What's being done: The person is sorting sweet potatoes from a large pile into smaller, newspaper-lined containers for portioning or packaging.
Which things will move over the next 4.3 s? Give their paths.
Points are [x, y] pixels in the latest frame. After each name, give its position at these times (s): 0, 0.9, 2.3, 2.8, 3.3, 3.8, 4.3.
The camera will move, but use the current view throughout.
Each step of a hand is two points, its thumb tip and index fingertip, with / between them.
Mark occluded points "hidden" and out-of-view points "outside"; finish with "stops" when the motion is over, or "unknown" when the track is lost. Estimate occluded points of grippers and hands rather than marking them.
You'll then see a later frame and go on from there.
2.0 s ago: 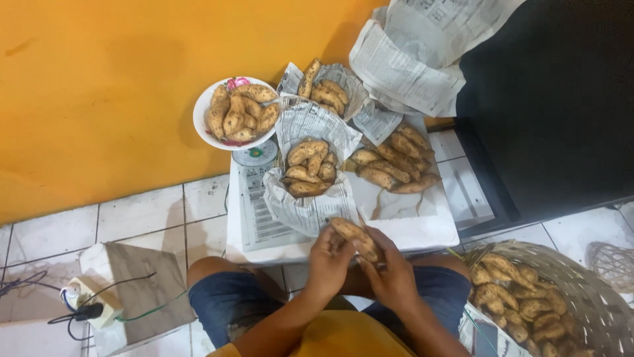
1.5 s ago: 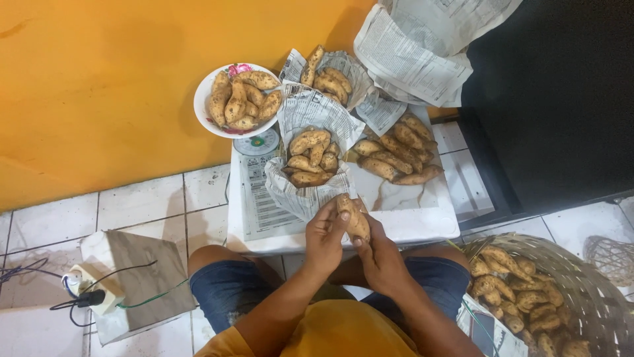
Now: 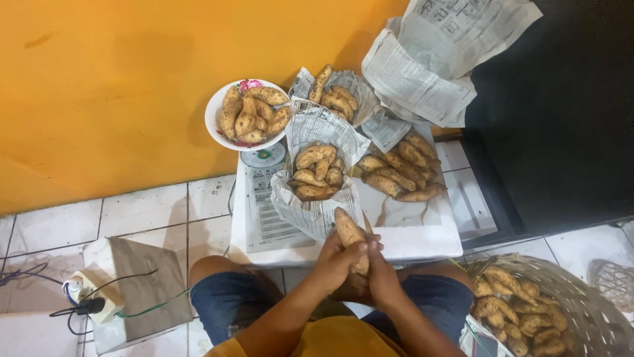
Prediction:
large tan sweet potato: [352, 240] [374, 286] [354, 288] [355, 277] [362, 279] [366, 291] [364, 270]
left hand: [368, 245]/[373, 242] [387, 318]/[378, 317] [369, 320]/[369, 308] [372, 303]/[362, 296] [372, 309]/[371, 294] [379, 327]/[376, 313] [381, 297]/[376, 286]
right hand: [374, 240]/[351, 263] [394, 246]/[383, 266] [347, 250]/[349, 270] [357, 244]/[356, 270] [372, 236]/[367, 261] [361, 261]/[365, 278] [367, 226]/[366, 248]

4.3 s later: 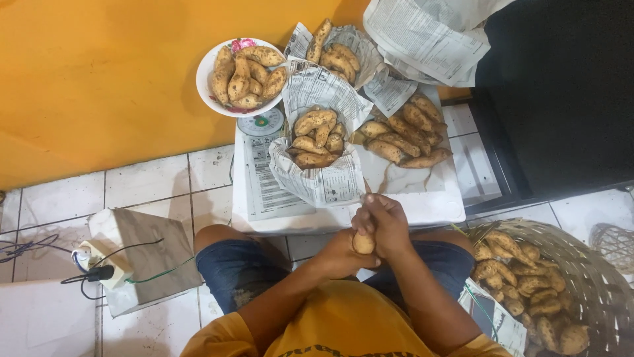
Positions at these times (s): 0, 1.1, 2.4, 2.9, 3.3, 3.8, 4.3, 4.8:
large tan sweet potato: [364, 239] [368, 220] [352, 215] [361, 199] [381, 221] [398, 237] [396, 239] [390, 218]
left hand: [381, 265]/[376, 255] [370, 228]/[372, 226] [337, 179]/[361, 197] [350, 194]/[367, 202] [373, 218]/[381, 219] [379, 226]/[391, 260] [378, 228]/[393, 259] [390, 219]/[392, 227]
right hand: [366, 196]/[365, 218] [392, 184]/[376, 202] [368, 202]/[348, 216] [368, 205]/[367, 180] [396, 188]/[389, 200] [431, 186]/[418, 205] [415, 210]/[412, 217] [430, 182]/[389, 199]

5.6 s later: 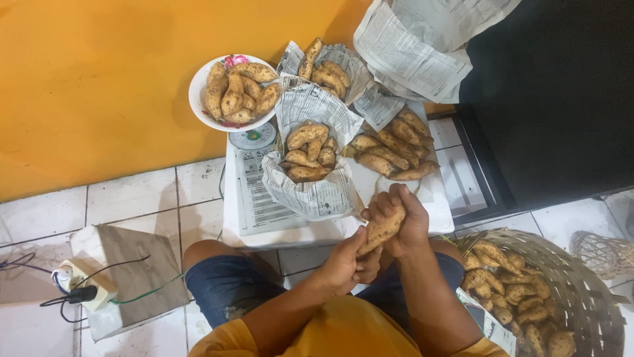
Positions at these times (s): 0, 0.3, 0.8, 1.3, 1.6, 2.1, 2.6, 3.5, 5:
large tan sweet potato: [382, 229] [378, 217] [383, 225] [365, 231] [380, 222] [385, 229] [368, 187] [253, 94] [254, 91]
left hand: [360, 226]/[377, 254] [365, 223]/[374, 234] [360, 222]/[378, 239] [351, 211]/[360, 243] [373, 236]/[370, 248] [368, 231]/[375, 260] [316, 227]/[311, 242] [300, 244]/[303, 247] [314, 212]/[312, 240]
right hand: [404, 187]/[395, 204] [407, 181]/[396, 197] [414, 181]/[402, 208] [362, 206]/[365, 212] [394, 190]/[393, 204] [385, 208]/[388, 214] [367, 183]/[369, 168] [238, 81]/[246, 71] [372, 223]/[377, 212]

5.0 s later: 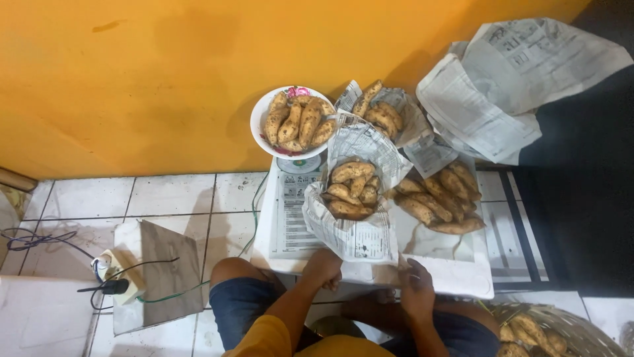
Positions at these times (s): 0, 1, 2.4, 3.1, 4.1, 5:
brown tapered sweet potato: [402, 266] [407, 263] [404, 316] outside [380, 295] [416, 291]
left hand: [347, 251]/[341, 279] [353, 255]/[346, 278] [387, 330]/[395, 299] outside/[392, 356] [377, 271]/[384, 280] [392, 282]/[394, 285]
right hand: [403, 271]/[410, 261] [386, 264]/[397, 254] [427, 261]/[415, 271] [422, 282]/[426, 317] [394, 288]/[384, 291] [429, 265]/[428, 253]

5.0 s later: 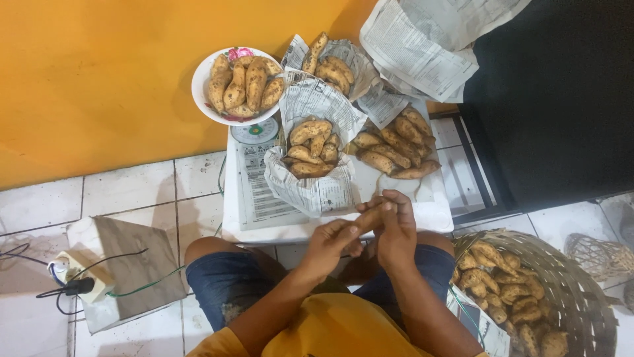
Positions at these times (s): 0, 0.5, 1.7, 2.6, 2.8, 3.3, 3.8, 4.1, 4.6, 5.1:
brown tapered sweet potato: [369, 219] [362, 231] [365, 235] [351, 249] [333, 236] [280, 183] [220, 83] [212, 54] [221, 53] [222, 61]
left hand: [357, 226]/[360, 230] [363, 236]/[359, 237] [372, 243]/[363, 236] [341, 233]/[367, 243] [321, 218]/[346, 243] [285, 188]/[295, 191] [229, 91]/[215, 86] [215, 62]/[209, 57] [226, 56]/[212, 50] [175, 73]/[174, 70]
right hand: [388, 203]/[387, 193] [392, 186]/[381, 213] [398, 183]/[389, 213] [388, 186]/[387, 208] [372, 199]/[369, 205] [335, 210]/[338, 188] [340, 215]/[344, 193] [343, 220]/[360, 186] [341, 225]/[356, 186] [350, 225]/[358, 185]

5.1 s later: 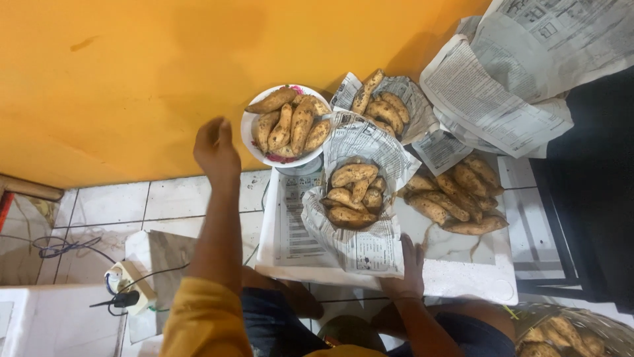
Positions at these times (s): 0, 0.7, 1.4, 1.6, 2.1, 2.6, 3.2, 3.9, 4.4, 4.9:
long slender sweet potato: [477, 226] [477, 226] [477, 226] [477, 226] [475, 227] [473, 233] [463, 273] [356, 308] [372, 327] [372, 309]
left hand: [224, 124]/[223, 119] [334, 254]/[334, 269] [333, 258]/[336, 273] [337, 262]/[336, 274] [336, 259]/[337, 272] [336, 262]/[337, 275] [336, 261]/[335, 272] [355, 301]/[358, 306] [378, 325]/[369, 339] [372, 299]/[365, 320]
right hand: [390, 280]/[404, 237] [376, 260]/[386, 240] [377, 264]/[389, 241] [393, 254]/[404, 241] [500, 233]/[516, 243] [481, 229]/[480, 240] [464, 264]/[452, 271] [364, 328]/[366, 293] [356, 356]/[355, 349] [366, 325]/[371, 311]

